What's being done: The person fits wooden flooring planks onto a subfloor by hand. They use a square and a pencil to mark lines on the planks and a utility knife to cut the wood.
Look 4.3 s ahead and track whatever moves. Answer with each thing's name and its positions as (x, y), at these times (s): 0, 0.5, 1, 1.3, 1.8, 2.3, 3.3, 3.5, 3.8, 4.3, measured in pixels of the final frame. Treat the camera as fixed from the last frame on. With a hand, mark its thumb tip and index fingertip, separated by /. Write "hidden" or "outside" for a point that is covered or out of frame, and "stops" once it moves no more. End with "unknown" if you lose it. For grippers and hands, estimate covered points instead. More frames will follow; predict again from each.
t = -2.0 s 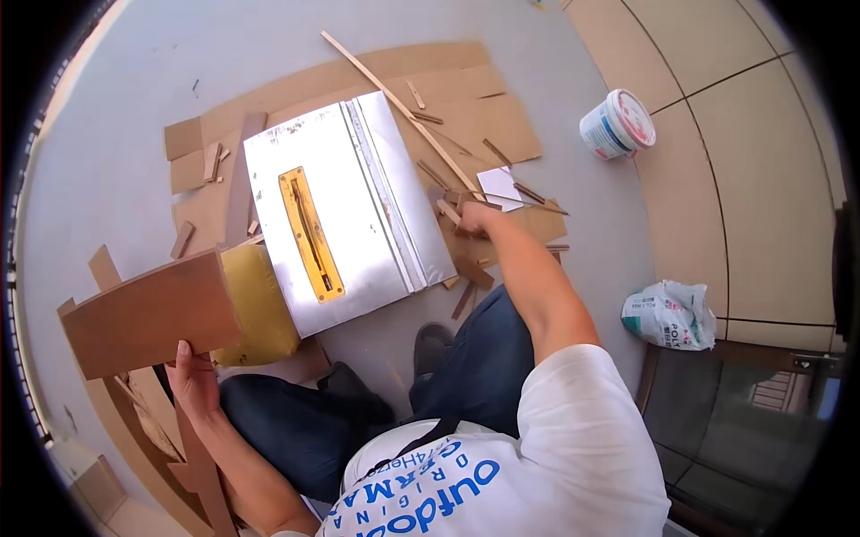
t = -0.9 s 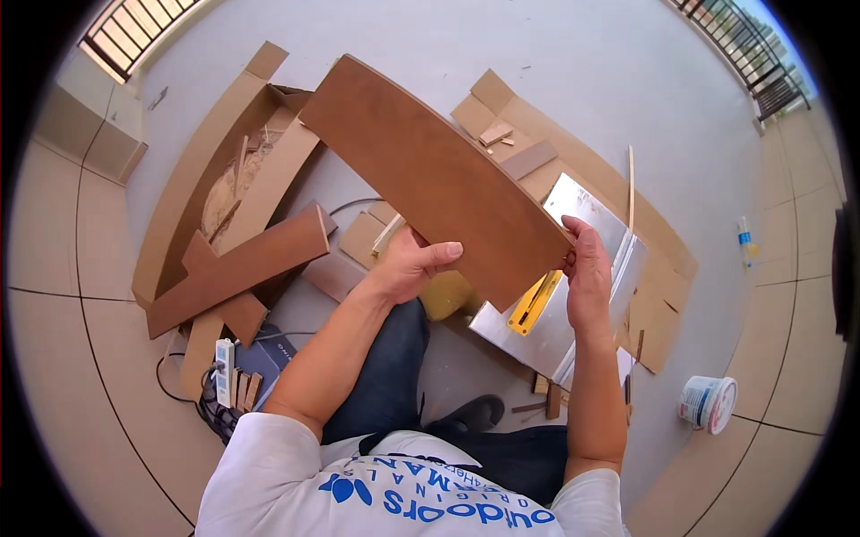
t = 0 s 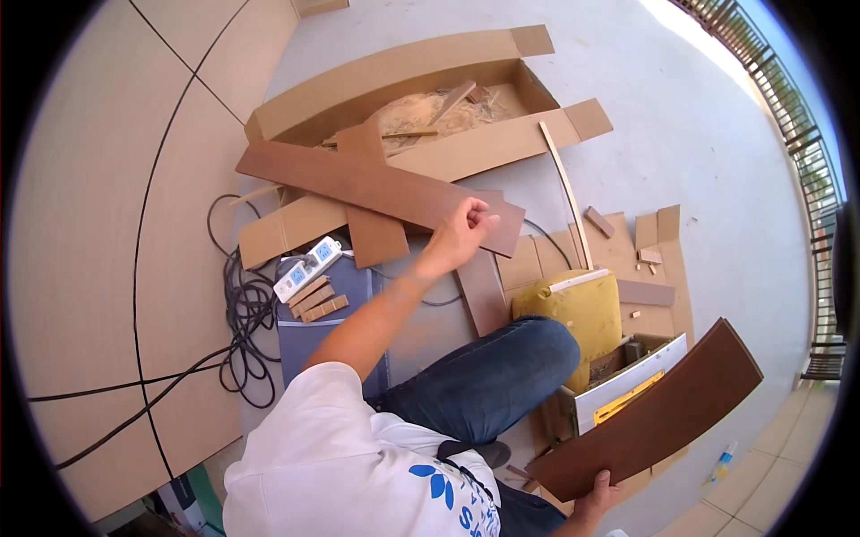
short brown flooring plank: (658, 416) (644, 465) (687, 483) (710, 492) outside outside outside outside (142, 514) (110, 481)
long brown flooring plank: (380, 188) (360, 179) (389, 185) (424, 136) hidden outside outside outside hidden hidden
short brown flooring plank: (372, 208) (372, 208) (386, 204) (489, 62) hidden hidden hidden hidden hidden hidden
left hand: (496, 221)/(484, 210) (333, 163)/(322, 177) (338, 165)/(342, 170) (390, 68)/(392, 76) unknown
right hand: (603, 475)/(615, 452) (597, 499)/(602, 484) (633, 509)/(639, 488) (677, 508)/(677, 489) outside outside outside outside (145, 521)/(140, 506) (103, 483)/(104, 466)

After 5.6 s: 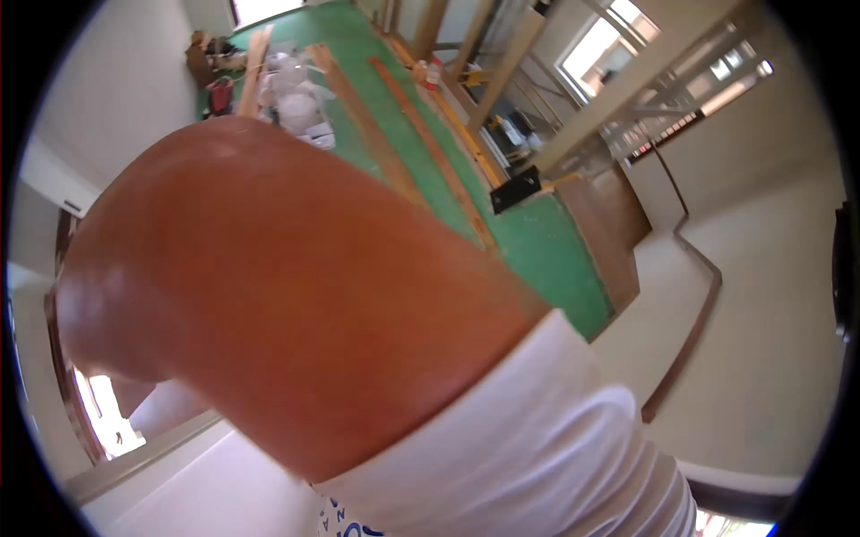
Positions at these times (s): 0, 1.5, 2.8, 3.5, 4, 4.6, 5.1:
short brown flooring plank: hidden (142, 238) (93, 300) (66, 371) (68, 440) (89, 483) hidden
long brown flooring plank: hidden (149, 328) (102, 409) (96, 440) (97, 479) (120, 505) hidden
short brown flooring plank: hidden (141, 316) (94, 396) (91, 434) (94, 481) (122, 511) hidden
left hand: (326, 460)/(342, 458) (141, 331)/(164, 326) (97, 412)/(107, 401) (91, 440)/(95, 428) (95, 484)/(97, 472) (118, 507)/(119, 498) unknown
right hand: (187, 323)/(187, 319) (150, 213)/(149, 208) (92, 287)/(94, 277) (63, 365)/(63, 360) (65, 436)/(67, 436) (89, 486)/(90, 483) unknown

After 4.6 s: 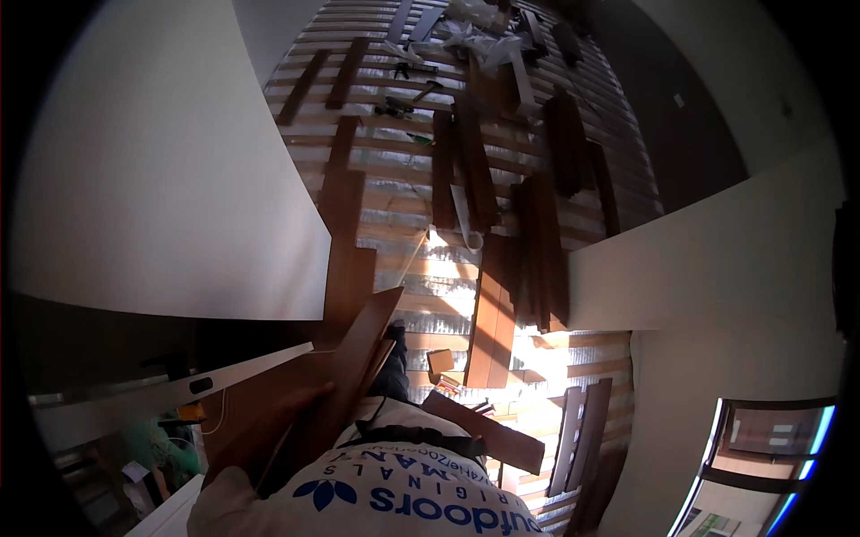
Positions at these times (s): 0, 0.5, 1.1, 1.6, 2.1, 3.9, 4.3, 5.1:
short brown flooring plank: (484, 432) (541, 322) (516, 176) (476, 75) (402, 52) (301, 180) (307, 193) (308, 200)
long brown flooring plank: (336, 383) (399, 275) (405, 183) (369, 125) (394, 166) (410, 236) (397, 232) (342, 218)
short brown flooring plank: (376, 367) (434, 266) (426, 175) (386, 115) hidden (410, 221) (404, 212) hidden
left hand: (332, 384)/(333, 391) (398, 271)/(395, 285) (402, 188)/(410, 219) (367, 129)/(375, 154) (411, 159)/(411, 182) (420, 204)/(427, 210) (412, 204)/(421, 213) (305, 200)/(297, 205)
right hand: (491, 428)/(483, 430) (547, 308)/(539, 316) (518, 163)/(516, 174) (464, 75)/(468, 86) (404, 53)/(411, 55) (314, 157)/(296, 164) (323, 172)/(305, 177) (316, 176)/(304, 175)

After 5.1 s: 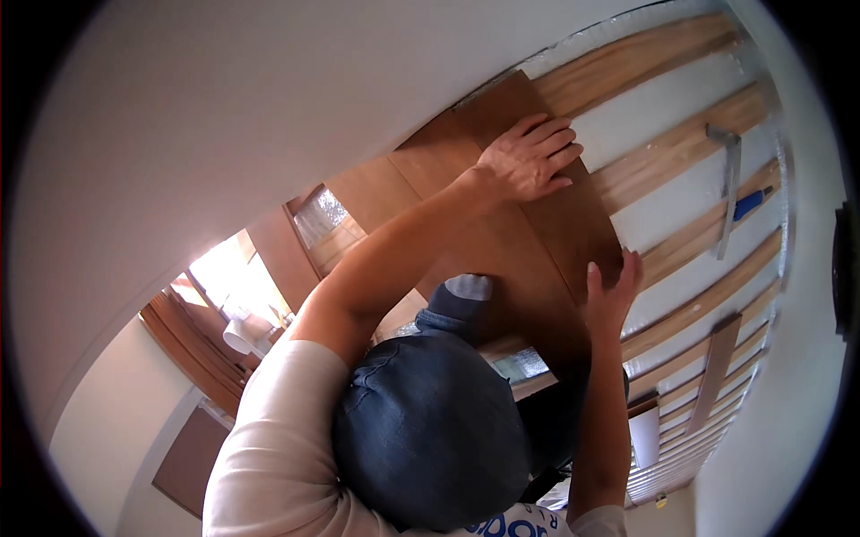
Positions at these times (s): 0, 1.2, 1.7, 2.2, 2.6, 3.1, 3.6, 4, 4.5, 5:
short brown flooring plank: (562, 188) (561, 208) (544, 197) (559, 188) (561, 206) (554, 207) (555, 205) (564, 200) (569, 194) (555, 187)
long brown flooring plank: (285, 262) (285, 262) (285, 262) (285, 262) (285, 262) (285, 262) (285, 262) (285, 262) (297, 293) (281, 245)
left hand: (568, 182)/(579, 149) (548, 146)/(570, 133) (533, 139)/(555, 124) (557, 175)/(571, 142) (550, 162)/(564, 135) (550, 153)/(566, 130) (547, 157)/(564, 132) (483, 239)/(505, 205) (320, 284)/(273, 269) (347, 278)/(292, 256)
right hand: (592, 266)/(625, 247) (595, 274)/(621, 259) (587, 262)/(611, 248) (598, 279)/(622, 261) (591, 274)/(614, 258) (591, 272)/(614, 256) (590, 270)/(613, 253) (593, 274)/(618, 256) (605, 271)/(630, 254) (632, 369)/(650, 365)

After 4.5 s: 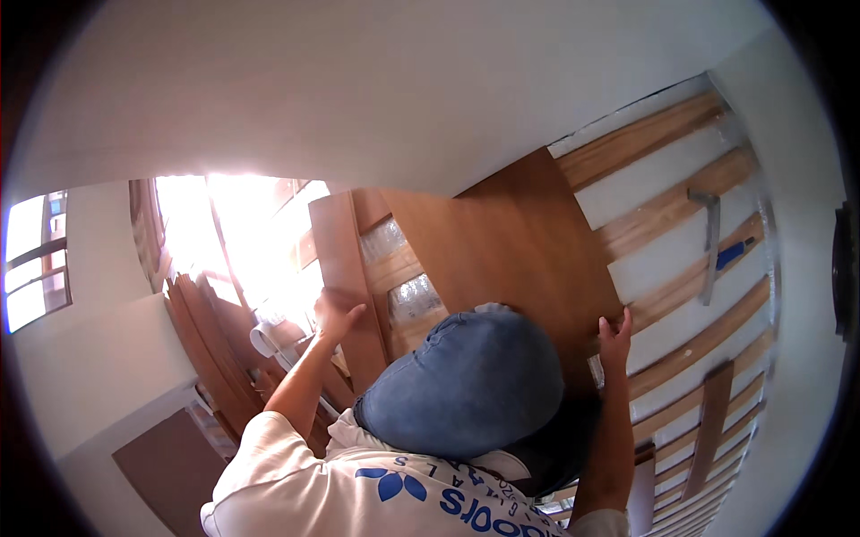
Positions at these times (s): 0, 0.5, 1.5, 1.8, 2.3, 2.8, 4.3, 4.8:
long brown flooring plank: (349, 295) (345, 252) (341, 420) (389, 396) (649, 347) (701, 325) (621, 256) (621, 265)
left hand: (359, 306)/(319, 286) (384, 306)/(338, 280) (346, 412)/(325, 352) (381, 383)/(381, 318) (628, 343)/(670, 262) (702, 420)/(743, 398) (623, 217)/(627, 204) (620, 217)/(627, 205)
right hand: (602, 319)/(624, 306) (627, 407)/(644, 405) (606, 420)/(625, 409) (606, 424)/(621, 413) (614, 419)/(633, 412) (698, 390)/(700, 379) (636, 364)/(672, 327) (626, 368)/(662, 332)

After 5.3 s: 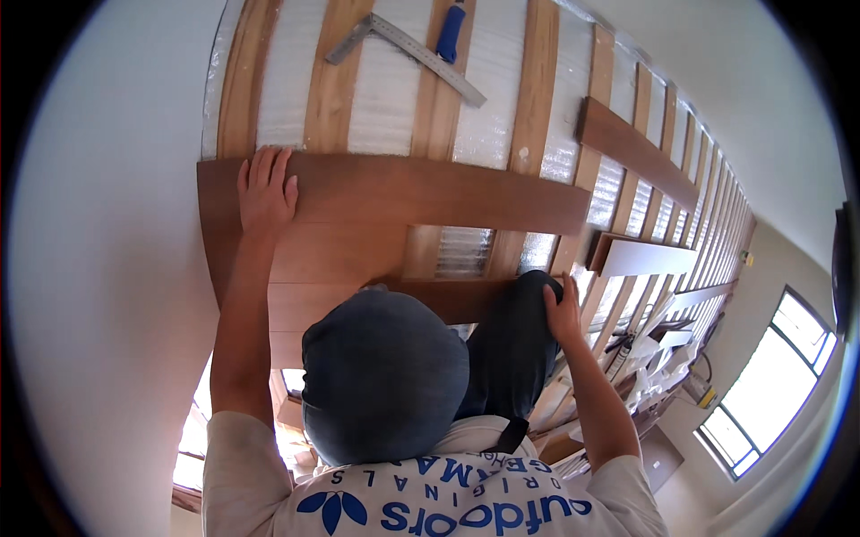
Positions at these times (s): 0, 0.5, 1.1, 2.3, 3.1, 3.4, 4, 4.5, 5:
long brown flooring plank: (403, 191) (350, 189) stops
short brown flooring plank: (308, 414) (313, 412) (326, 401) (308, 125) (306, 125) (305, 128) (306, 135) stops
left hand: (291, 177)/(290, 149) (311, 387)/(297, 376) (316, 410)/(310, 404) (329, 97)/(317, 82) (315, 105)/(306, 89) (308, 106)/(301, 92) (299, 114)/(299, 92) (292, 117)/(293, 94) (294, 164)/(285, 135)
right hand: (547, 287)/(564, 270) (552, 274)/(557, 255) (546, 256)/(548, 234) (431, 132)/(419, 129) (409, 138)/(426, 136) (408, 140)/(427, 136) (393, 153)/(418, 141) (402, 120)/(399, 98) (411, 123)/(404, 95)

